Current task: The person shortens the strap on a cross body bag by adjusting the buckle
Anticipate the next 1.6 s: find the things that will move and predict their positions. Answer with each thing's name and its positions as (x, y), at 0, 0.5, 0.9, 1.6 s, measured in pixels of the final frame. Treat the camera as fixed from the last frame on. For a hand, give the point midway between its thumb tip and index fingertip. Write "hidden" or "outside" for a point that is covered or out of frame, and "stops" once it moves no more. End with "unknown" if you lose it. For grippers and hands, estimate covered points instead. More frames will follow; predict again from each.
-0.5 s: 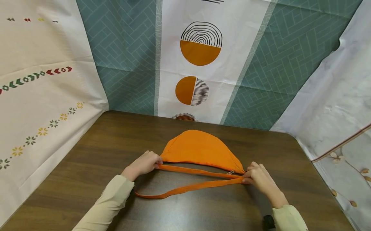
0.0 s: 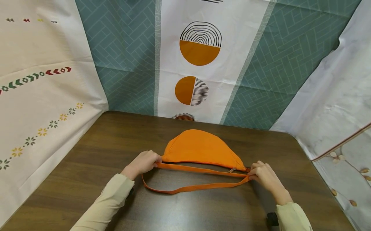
left hand: (156, 166) (152, 164) (151, 159) (156, 159)
right hand: (246, 178) (251, 176) (255, 174) (256, 176)

